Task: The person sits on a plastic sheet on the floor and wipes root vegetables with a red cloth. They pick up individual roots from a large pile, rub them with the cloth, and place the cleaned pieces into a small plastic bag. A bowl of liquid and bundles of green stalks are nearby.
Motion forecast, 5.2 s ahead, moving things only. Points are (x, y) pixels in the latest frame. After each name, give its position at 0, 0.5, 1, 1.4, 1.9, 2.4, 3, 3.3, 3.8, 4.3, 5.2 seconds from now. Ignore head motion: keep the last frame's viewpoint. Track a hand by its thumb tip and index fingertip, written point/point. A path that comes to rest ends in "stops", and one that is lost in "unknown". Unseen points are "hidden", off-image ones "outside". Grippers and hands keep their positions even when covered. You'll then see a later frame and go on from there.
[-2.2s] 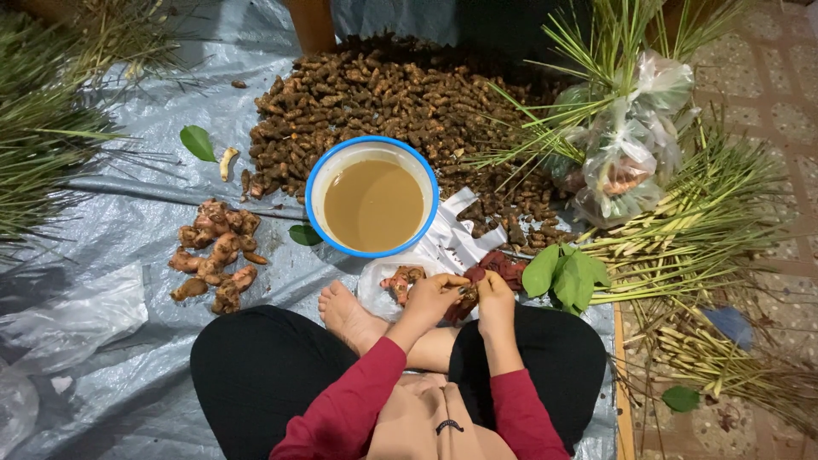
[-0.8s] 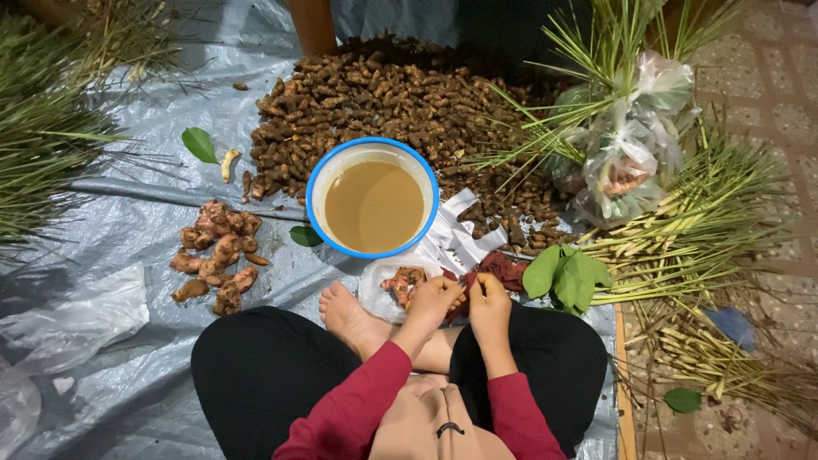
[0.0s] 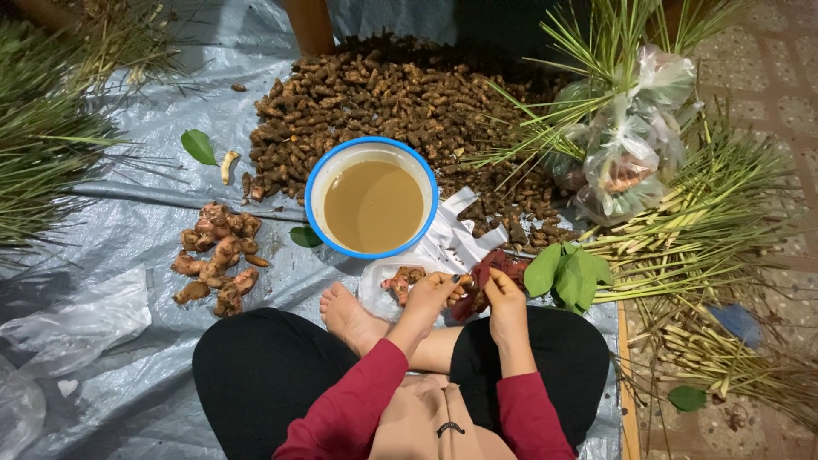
left hand: (458, 278)/(458, 282) (456, 277)/(454, 289) (462, 281)/(457, 281) (459, 280)/(457, 283) (462, 290)/(462, 286) (457, 278)/(456, 277) (457, 278)/(453, 278) (461, 280)/(455, 278) (466, 284)/(456, 281) (469, 285)/(461, 280) (464, 294)/(465, 289)
right hand: (485, 273)/(482, 268) (466, 285)/(467, 274) (471, 283)/(470, 283) (470, 284)/(470, 281) (480, 282)/(476, 282) (498, 278)/(493, 268) (485, 283)/(479, 270) (479, 288)/(475, 273) (488, 280)/(487, 276) (478, 282)/(478, 273) (474, 282)/(471, 282)

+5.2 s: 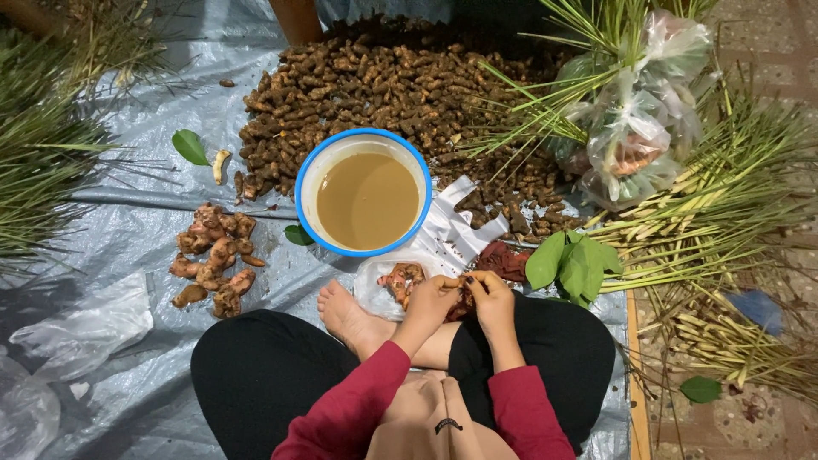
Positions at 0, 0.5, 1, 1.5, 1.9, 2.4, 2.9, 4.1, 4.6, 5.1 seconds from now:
knobby turmeric root: (461, 282) (456, 294) (448, 278) (459, 278) (458, 282) (459, 291) (450, 281) (450, 275) (444, 270) (443, 270)
left hand: (458, 291)/(460, 285) (460, 287)/(461, 282) (458, 283)/(454, 273) (457, 287)/(454, 277) (451, 288)/(454, 280) (452, 283)/(455, 278) (451, 279)/(451, 274) (447, 278)/(446, 274) (448, 282)/(443, 262) (449, 281)/(445, 264)
right hand: (468, 279)/(465, 278) (487, 272)/(483, 267) (480, 276)/(477, 264) (459, 281)/(463, 268) (461, 284)/(460, 277) (471, 282)/(470, 273) (479, 275)/(480, 268) (464, 278)/(456, 275) (473, 272)/(473, 268) (490, 272)/(491, 266)

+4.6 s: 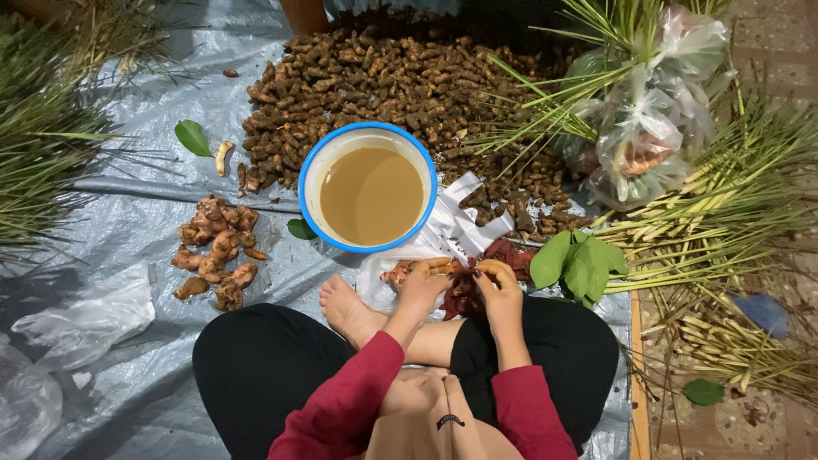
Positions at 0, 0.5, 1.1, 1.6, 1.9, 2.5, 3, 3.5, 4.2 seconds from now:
dark red cloth: (464, 293) (470, 281) (478, 267) (485, 272) (476, 276) (468, 268) (479, 276) (482, 272) (473, 282)
knobby turmeric root: (449, 268) (447, 268) (460, 253) (465, 253) (470, 262) (458, 236) (447, 249) (462, 266) (460, 274)
left hand: (452, 280)/(447, 260) (453, 280)/(449, 262) (462, 261)/(468, 242) (465, 262)/(470, 244) (472, 271)/(479, 254) (465, 240)/(466, 227) (454, 254)/(452, 243) (468, 273)/(460, 260) (461, 274)/(460, 280)
right hand: (478, 272)/(478, 267) (495, 271)/(496, 265) (502, 250)/(502, 245) (499, 250)/(498, 247) (502, 246)/(501, 243) (471, 287)/(470, 266) (500, 283)/(495, 263) (481, 274)/(481, 256) (475, 279)/(475, 276)

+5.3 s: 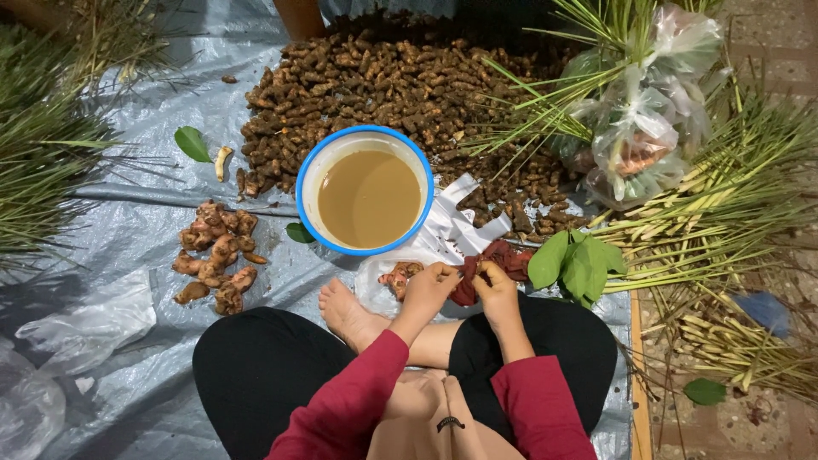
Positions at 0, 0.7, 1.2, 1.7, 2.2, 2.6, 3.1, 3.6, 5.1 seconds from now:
knobby turmeric root: (456, 272) (455, 265) (460, 270) (455, 273) (458, 279) (458, 280) (446, 275) (441, 286) (450, 289)
left hand: (455, 276)/(457, 278) (454, 270)/(452, 263) (460, 276)/(458, 266) (458, 276)/(461, 266) (462, 282)/(467, 277) (458, 285)/(464, 282) (443, 275)/(445, 261) (439, 278)/(443, 266) (447, 288)/(448, 282)
right hand: (473, 276)/(469, 274) (485, 266)/(483, 260) (479, 271)/(477, 263) (474, 279)/(473, 273) (478, 281)/(477, 279) (476, 279)/(477, 283) (474, 275)/(477, 271) (473, 285)/(473, 280) (473, 280)/(467, 278)

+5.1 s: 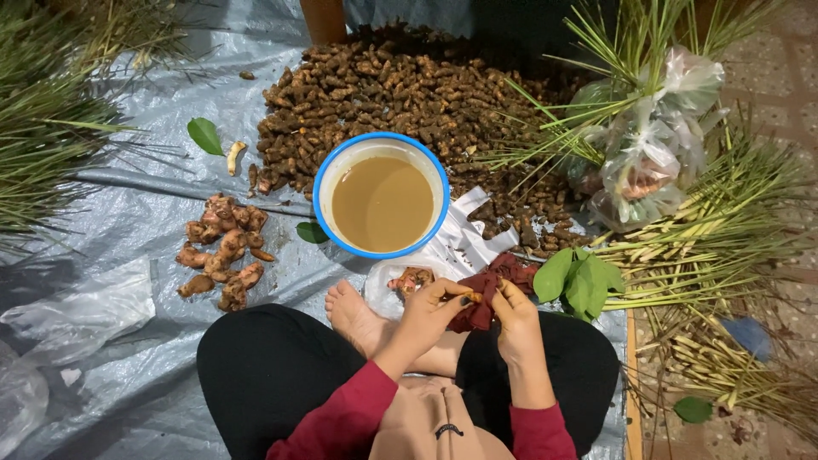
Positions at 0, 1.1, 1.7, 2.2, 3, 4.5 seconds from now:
dark red cloth: (478, 300) (484, 306) (480, 295) (481, 302) (480, 303) (482, 317)

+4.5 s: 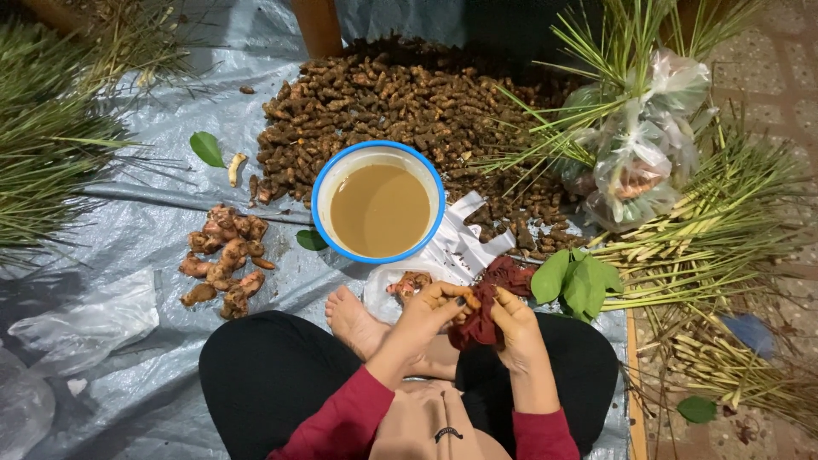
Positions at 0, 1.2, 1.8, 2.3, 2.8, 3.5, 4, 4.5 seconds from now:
dark red cloth: (478, 318) (478, 305) (493, 295) (480, 304) (475, 300) (480, 292) (480, 290) (469, 294)
knobby turmeric root: (467, 303) (467, 303) (465, 309) (462, 306) (462, 300) (451, 294) stops
right hand: (484, 297)/(480, 288) (487, 297)/(479, 295) (495, 297)/(491, 291) (477, 299)/(477, 287) (481, 289)/(477, 285) (489, 281)/(488, 275) (483, 285)/(481, 275) (478, 282)/(469, 284)

